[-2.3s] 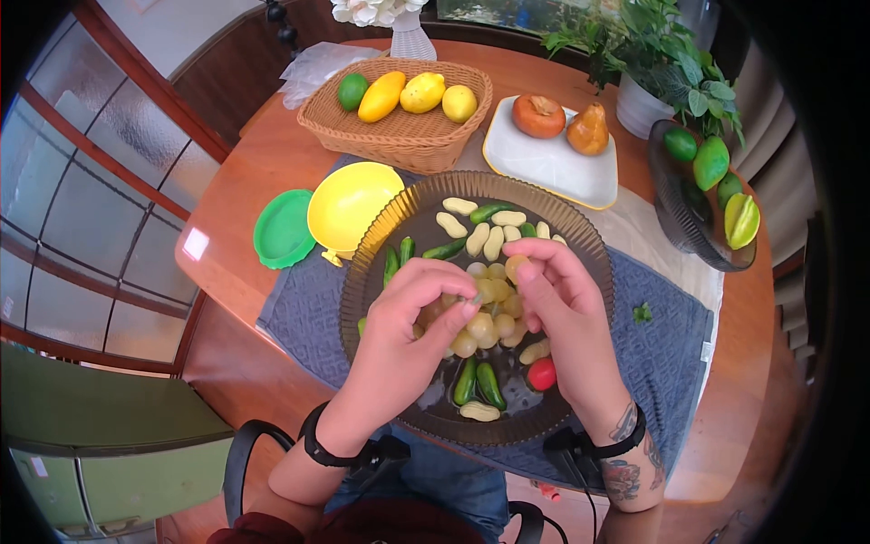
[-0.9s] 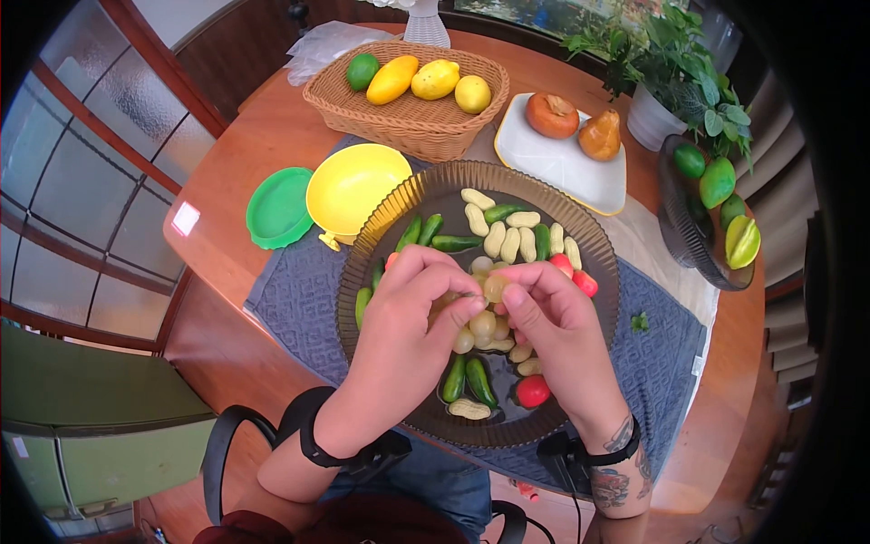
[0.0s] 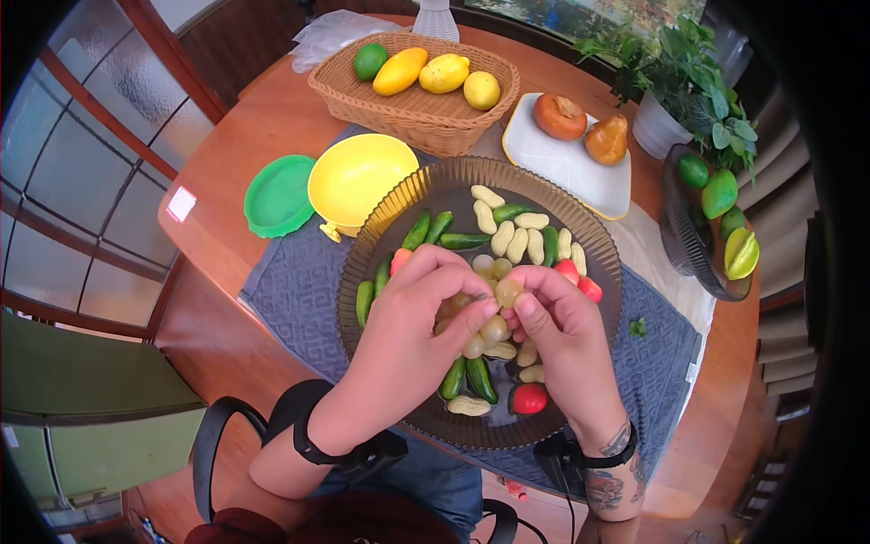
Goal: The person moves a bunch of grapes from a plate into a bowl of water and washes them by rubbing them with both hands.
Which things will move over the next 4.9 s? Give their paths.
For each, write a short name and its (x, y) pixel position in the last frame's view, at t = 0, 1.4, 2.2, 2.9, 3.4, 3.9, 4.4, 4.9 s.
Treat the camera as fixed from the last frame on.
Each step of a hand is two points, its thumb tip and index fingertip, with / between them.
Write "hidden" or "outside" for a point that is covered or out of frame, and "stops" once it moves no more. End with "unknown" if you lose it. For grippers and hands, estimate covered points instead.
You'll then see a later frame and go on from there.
bunch of green grapes: (481, 309) (477, 306) (476, 324) (472, 332) (473, 314) (480, 317) (480, 324) (476, 330)
left hand: (485, 311)/(476, 298) (482, 309)/(474, 298) (496, 333)/(480, 324) (487, 332)/(467, 320) (479, 319)/(463, 306) (481, 323)/(467, 308) (486, 330)/(467, 322) (480, 329)/(468, 325)
right hand: (514, 297)/(500, 284) (508, 300)/(499, 286) (509, 304)/(497, 293) (500, 319)/(489, 302) (491, 315)/(493, 298) (507, 305)/(503, 286) (513, 304)/(507, 295) (506, 313)/(502, 304)

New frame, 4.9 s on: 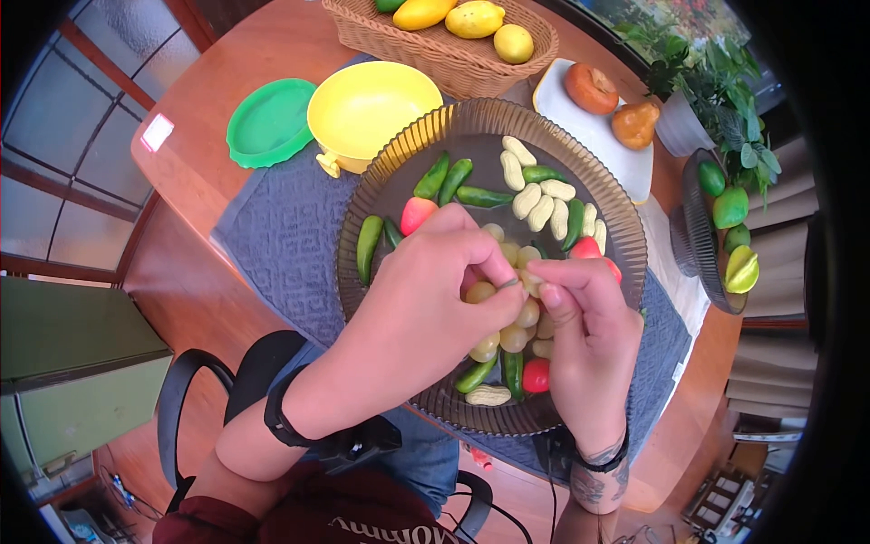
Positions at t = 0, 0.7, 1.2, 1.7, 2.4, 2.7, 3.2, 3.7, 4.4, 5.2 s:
bunch of green grapes: (504, 299) (516, 290) (511, 277) (507, 271) (513, 279) (514, 278) (517, 271) (518, 267) (519, 271) (518, 280)
left hand: (509, 299)/(495, 292) (510, 298)/(498, 284) (507, 290)/(500, 269) (505, 286)/(502, 268) (505, 282)/(504, 269) (506, 279)/(502, 267) (505, 280)/(507, 265) (504, 280)/(503, 265) (496, 260)/(496, 247) (504, 264)/(500, 253)
right hand: (542, 285)/(539, 273) (549, 307)/(551, 276) (544, 289)/(544, 253) (551, 266)/(537, 244) (534, 277)/(528, 242) (541, 269)/(535, 242) (549, 265)/(540, 238) (553, 254)/(541, 235) (529, 278)/(538, 249) (566, 249)/(544, 275)

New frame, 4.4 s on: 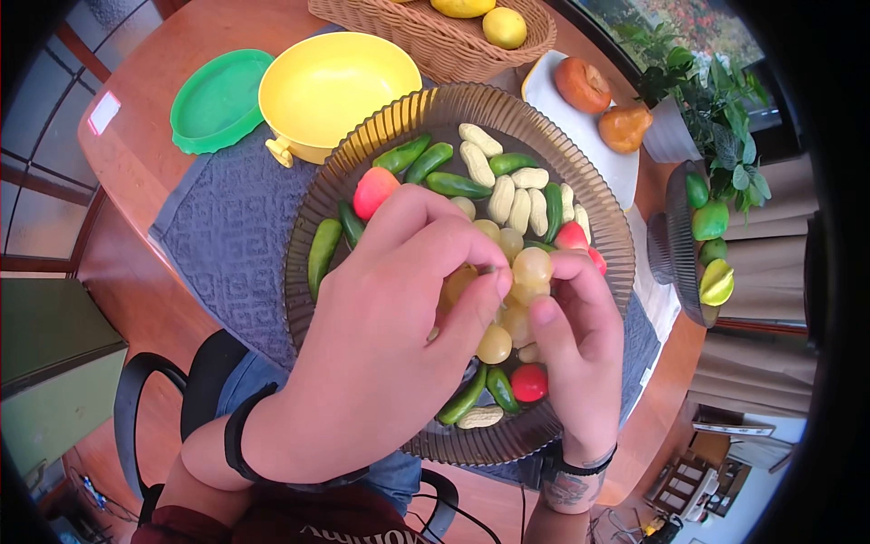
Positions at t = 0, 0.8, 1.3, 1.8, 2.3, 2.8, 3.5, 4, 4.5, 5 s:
bunch of green grapes: (506, 296) (505, 308) (502, 306) (501, 308) (501, 325) (496, 314) (497, 280) stops
left hand: (481, 285)/(482, 270) (490, 291)/(485, 277) (488, 292)/(483, 277) (497, 293)/(495, 277) (496, 292)/(490, 279) (491, 282)/(479, 275) (483, 312)/(493, 275) (472, 296)/(476, 276) stops
right hand: (515, 303)/(526, 268) (562, 277)/(532, 300) (556, 279)/(523, 298) (521, 305)/(523, 252) (529, 300)/(534, 268) (518, 310)/(522, 263) (524, 293)/(525, 259) (507, 304)/(508, 259) (505, 307)/(517, 271) (522, 298)/(528, 262)

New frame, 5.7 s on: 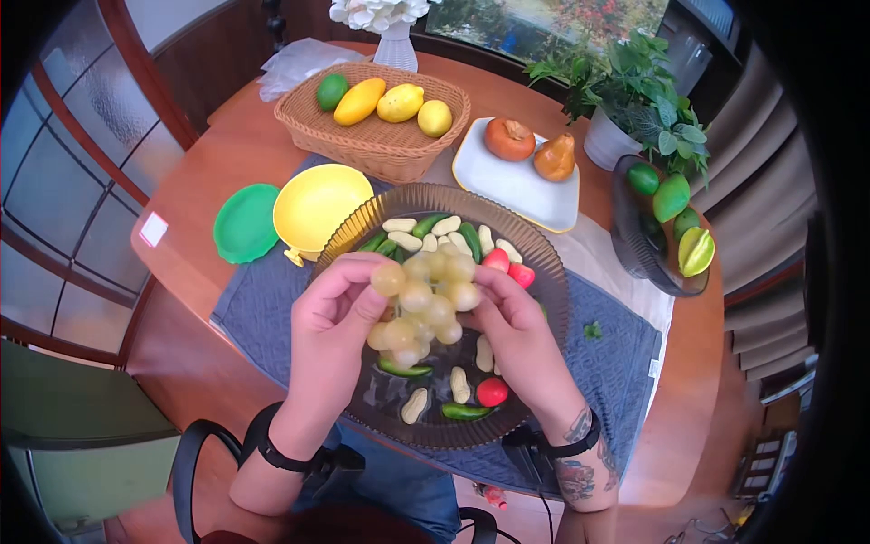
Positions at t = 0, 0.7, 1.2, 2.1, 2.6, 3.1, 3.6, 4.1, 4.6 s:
bunch of green grapes: (423, 303) (469, 304) (469, 332) (394, 266) (405, 276) (415, 271) (408, 279) (395, 278) (392, 277)
left hand: (392, 291)/(399, 277) (422, 307)/(429, 294) (446, 332)/(459, 284) (301, 224)/(325, 201) (332, 242)/(352, 217) (325, 239)/(347, 213) (309, 246)/(325, 216) (293, 244)/(305, 214) (307, 251)/(316, 222)
right hand: (467, 296)/(455, 272) (532, 284)/(533, 255) (497, 317)/(493, 277) (492, 281)/(453, 271) (487, 288)/(456, 276) (518, 267)/(499, 260) (497, 275)/(468, 277) (464, 301)/(448, 280) (466, 302)/(467, 294)

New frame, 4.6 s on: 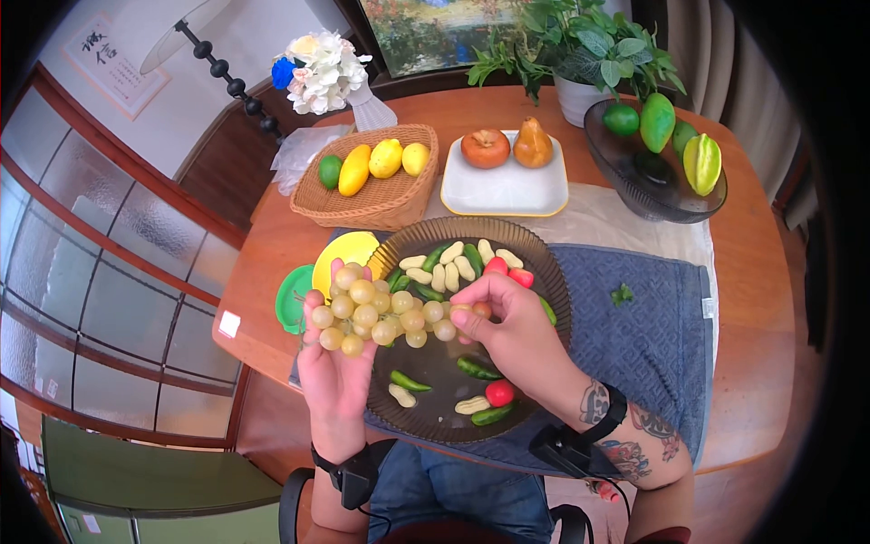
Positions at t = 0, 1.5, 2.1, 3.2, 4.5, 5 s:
bunch of green grapes: (381, 311) (365, 316) (353, 318) (373, 316) (377, 319) (368, 320)
left hand: (316, 311)/(314, 290) (295, 317)/(296, 300) (278, 312)/(277, 295) (304, 312)/(302, 295) (318, 317)/(314, 297) (302, 317)/(308, 286)
right hand: (452, 312)/(455, 306) (450, 305)/(446, 298) (426, 366)/(415, 345) (445, 312)/(449, 317) (455, 325)/(460, 321) (438, 333)/(439, 309)

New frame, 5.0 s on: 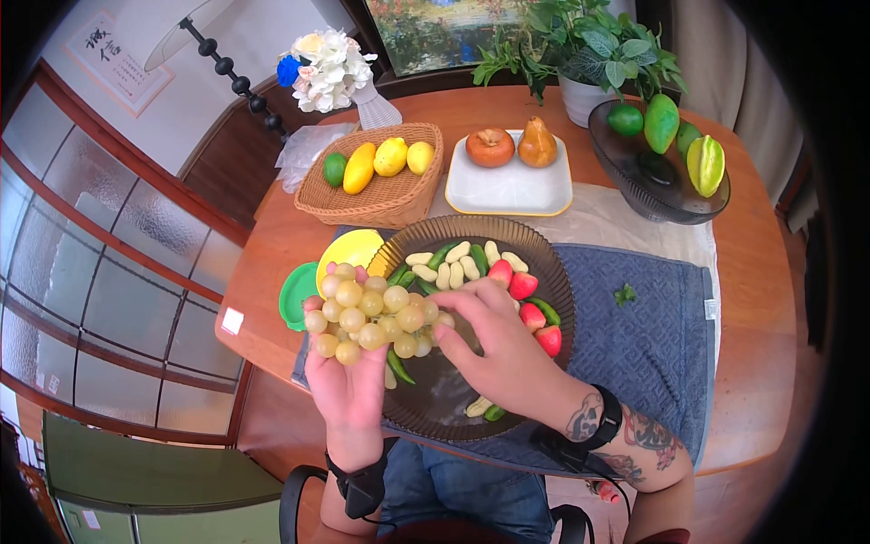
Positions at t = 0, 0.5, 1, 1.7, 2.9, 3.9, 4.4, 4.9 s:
bunch of green grapes: (372, 317) (381, 317) (382, 317) (369, 328) (364, 344) (378, 347) (374, 348) (387, 352)
left hand: (306, 313)/(312, 282) (318, 310)/(326, 282) (321, 312)/(330, 282) (306, 312)/(311, 283) (305, 323)/(316, 292) (315, 319)/(327, 300) (309, 323)/(320, 302) (329, 317)/(343, 305)
right hand: (442, 330)/(444, 307) (443, 337)/(450, 322) (443, 331)/(452, 319) (446, 330)/(433, 307) (431, 360)/(431, 345) (441, 341)/(447, 329) (420, 360)/(413, 338) (435, 359)/(437, 343)

